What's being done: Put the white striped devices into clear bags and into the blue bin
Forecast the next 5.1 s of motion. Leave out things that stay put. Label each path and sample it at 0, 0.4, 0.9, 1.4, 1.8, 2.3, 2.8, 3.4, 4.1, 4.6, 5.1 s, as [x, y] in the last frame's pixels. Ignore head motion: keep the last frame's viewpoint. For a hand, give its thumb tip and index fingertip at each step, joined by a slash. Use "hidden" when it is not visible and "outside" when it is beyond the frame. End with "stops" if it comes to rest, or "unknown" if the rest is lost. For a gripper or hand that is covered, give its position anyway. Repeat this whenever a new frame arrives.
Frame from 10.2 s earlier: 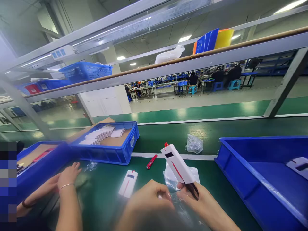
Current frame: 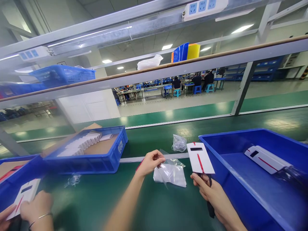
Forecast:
white device with red stripe: [200, 158] [184, 151] [186, 161] [182, 163] [185, 162] [181, 165] [186, 161] [177, 166] [178, 171] [179, 174] [171, 178]
clear plastic bag: [167, 169] [165, 181] [174, 190] [174, 192] [175, 193] [173, 193] [174, 187] [180, 203] [181, 209] [178, 207] [175, 209]
left hand: [166, 158]/[163, 160] [171, 169]/[167, 170] [170, 173]/[167, 181] [171, 179]/[171, 189] [171, 181]/[169, 185] [173, 182]/[172, 190] [174, 185]/[175, 195] [159, 185]/[160, 187] [174, 197]/[172, 202] [173, 193]/[171, 203] [173, 196]/[170, 207]
right hand: [192, 172]/[194, 183] [177, 169]/[177, 169] [182, 180]/[180, 185] [179, 183]/[175, 183] [176, 184]/[179, 189] [176, 187]/[179, 194] [181, 185]/[184, 190] [175, 192]/[179, 196] [179, 200]/[185, 204] [184, 207]/[183, 205] [182, 212]/[184, 212]

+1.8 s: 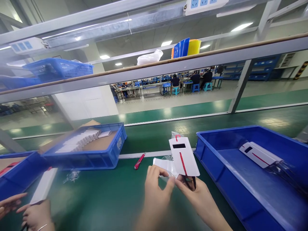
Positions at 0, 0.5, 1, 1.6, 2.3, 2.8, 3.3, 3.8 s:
white device with red stripe: [183, 157] [179, 160] [184, 156] [176, 160] [176, 165] [177, 168] [169, 173] [165, 174]
clear plastic bag: [173, 186] [172, 186] [173, 181] [178, 195] [179, 201] [175, 199] [173, 201] [177, 203]
left hand: [170, 175]/[168, 178] [171, 175]/[170, 183] [172, 178]/[173, 188] [158, 179]/[158, 180] [172, 190]/[170, 195] [171, 186]/[169, 196] [171, 189]/[168, 199] [172, 191]/[169, 200]
right hand: [174, 178]/[177, 182] [174, 181]/[176, 187] [178, 179]/[182, 183] [173, 185]/[177, 189] [177, 192]/[182, 196] [182, 199]/[181, 197] [180, 203]/[182, 203] [180, 215]/[180, 209]

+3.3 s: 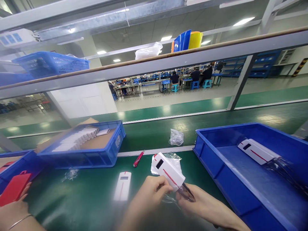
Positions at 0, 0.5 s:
right hand: [179, 201]/[181, 201] [179, 213]/[179, 207]

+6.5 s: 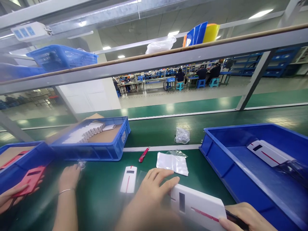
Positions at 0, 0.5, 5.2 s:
white device with red stripe: hidden [183, 194] [262, 154]
white device with red stripe: [129, 180] [129, 180] [212, 163]
clear plastic bag: [193, 207] [179, 193] [262, 154]
left hand: [184, 224]/[179, 180] [185, 207]/[181, 174] [167, 156]/[162, 159]

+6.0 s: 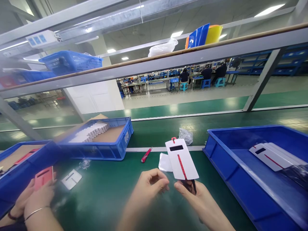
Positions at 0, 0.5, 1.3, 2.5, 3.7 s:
white device with red stripe: [181, 160] [181, 162] [184, 161] [184, 161] [180, 170]
clear plastic bag: [168, 191] [167, 195] [170, 190] [177, 189] [181, 206]
left hand: [169, 180]/[167, 183] [167, 178]/[165, 185] [166, 177]/[165, 177] [176, 195]/[179, 198] [180, 198]/[177, 190]
right hand: [175, 180]/[180, 193] [175, 183]/[181, 195] [174, 185]/[182, 196] [179, 188]/[180, 189] [183, 202]/[186, 203]

